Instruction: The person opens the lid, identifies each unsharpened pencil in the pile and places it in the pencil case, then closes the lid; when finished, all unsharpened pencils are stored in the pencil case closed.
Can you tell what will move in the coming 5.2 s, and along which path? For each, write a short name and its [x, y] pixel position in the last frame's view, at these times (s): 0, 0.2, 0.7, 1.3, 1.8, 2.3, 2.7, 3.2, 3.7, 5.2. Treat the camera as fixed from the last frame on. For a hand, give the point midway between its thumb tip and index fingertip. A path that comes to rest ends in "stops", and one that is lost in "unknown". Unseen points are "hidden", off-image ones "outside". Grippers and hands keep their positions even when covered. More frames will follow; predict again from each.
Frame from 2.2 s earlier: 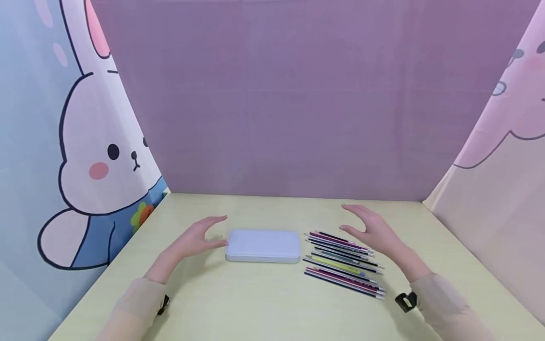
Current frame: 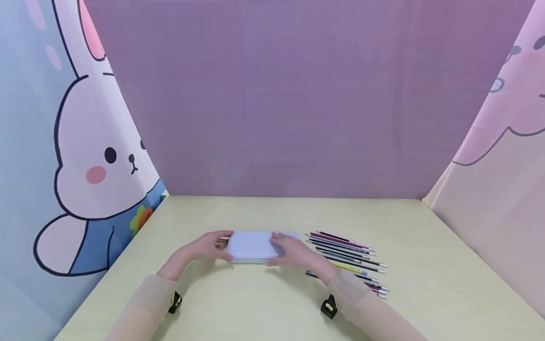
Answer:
right hand: [267, 251] [268, 253] [267, 253] [267, 245] [267, 241] [265, 240] [265, 237] [267, 230] [281, 217] [291, 226]

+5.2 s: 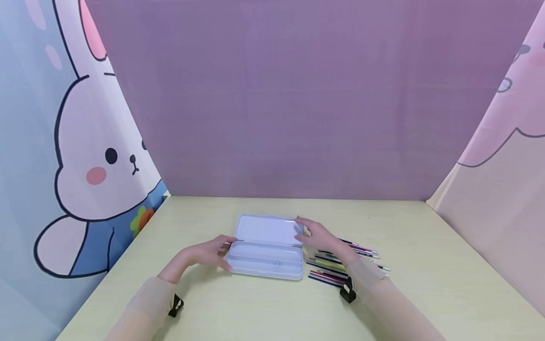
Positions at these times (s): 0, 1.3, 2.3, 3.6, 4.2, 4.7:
right hand: [293, 228] [323, 222] [358, 236] [360, 249] [361, 250] [361, 244]

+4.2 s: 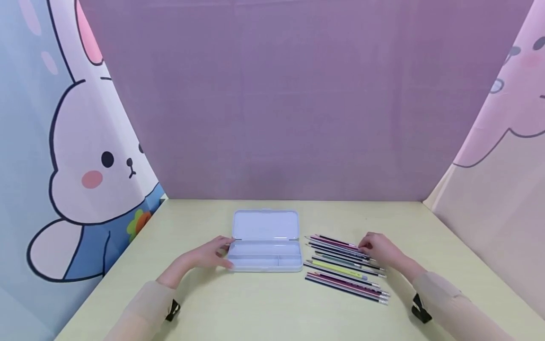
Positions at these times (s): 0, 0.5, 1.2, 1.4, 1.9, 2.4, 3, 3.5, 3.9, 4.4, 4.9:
red unsharpened pencil: [341, 243] [340, 237] [336, 229] [332, 228] [320, 229] [303, 232] [283, 234] [273, 239] [270, 239] [267, 244] [265, 244]
right hand: [358, 251] [359, 245] [353, 234] [349, 234] [338, 234] [322, 235] [301, 237] [291, 238] [286, 239] [285, 241] [284, 244]

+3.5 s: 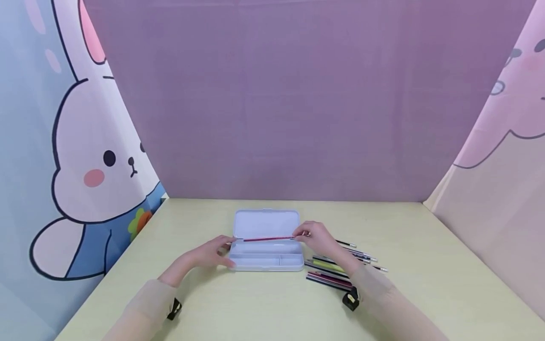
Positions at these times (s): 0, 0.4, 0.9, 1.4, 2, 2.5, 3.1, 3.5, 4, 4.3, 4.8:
red unsharpened pencil: [274, 239] [271, 239] [268, 244] stops
right hand: [292, 238] [287, 239] [285, 242] [285, 244] [284, 245] [284, 246] [288, 239] [292, 237] [304, 234] [313, 233] [331, 236]

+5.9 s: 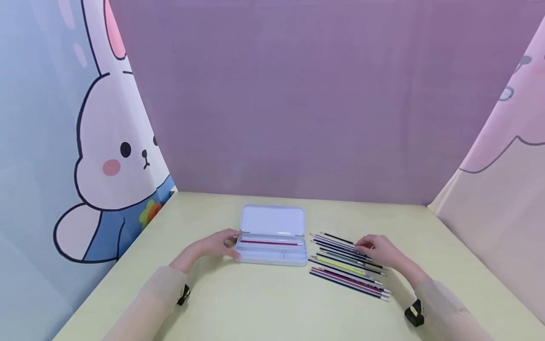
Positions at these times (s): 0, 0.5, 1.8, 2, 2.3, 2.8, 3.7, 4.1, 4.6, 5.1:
dark blue unsharpened pencil: [343, 245] [343, 245] [343, 245] [343, 244] [342, 243] [338, 233] [310, 231] [297, 231] [281, 234] [272, 239]
right hand: [354, 249] [355, 252] [360, 255] [360, 254] [359, 247] [353, 239] [327, 235] [315, 233] [299, 236] [289, 240]

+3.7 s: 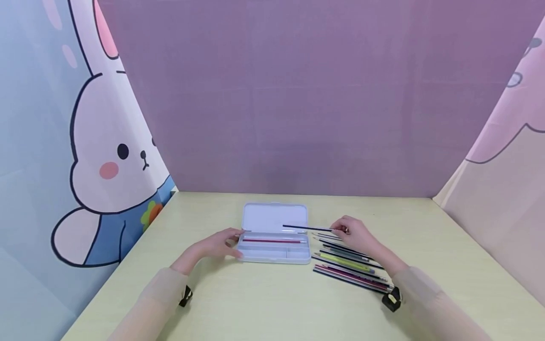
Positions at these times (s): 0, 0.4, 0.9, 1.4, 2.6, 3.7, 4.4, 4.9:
dark blue unsharpened pencil: [313, 228] [300, 229] [284, 232] [274, 238] [272, 239] stops
right hand: [331, 232] [318, 231] [302, 234] [292, 238] [286, 242] [290, 238] [307, 232] [321, 232]

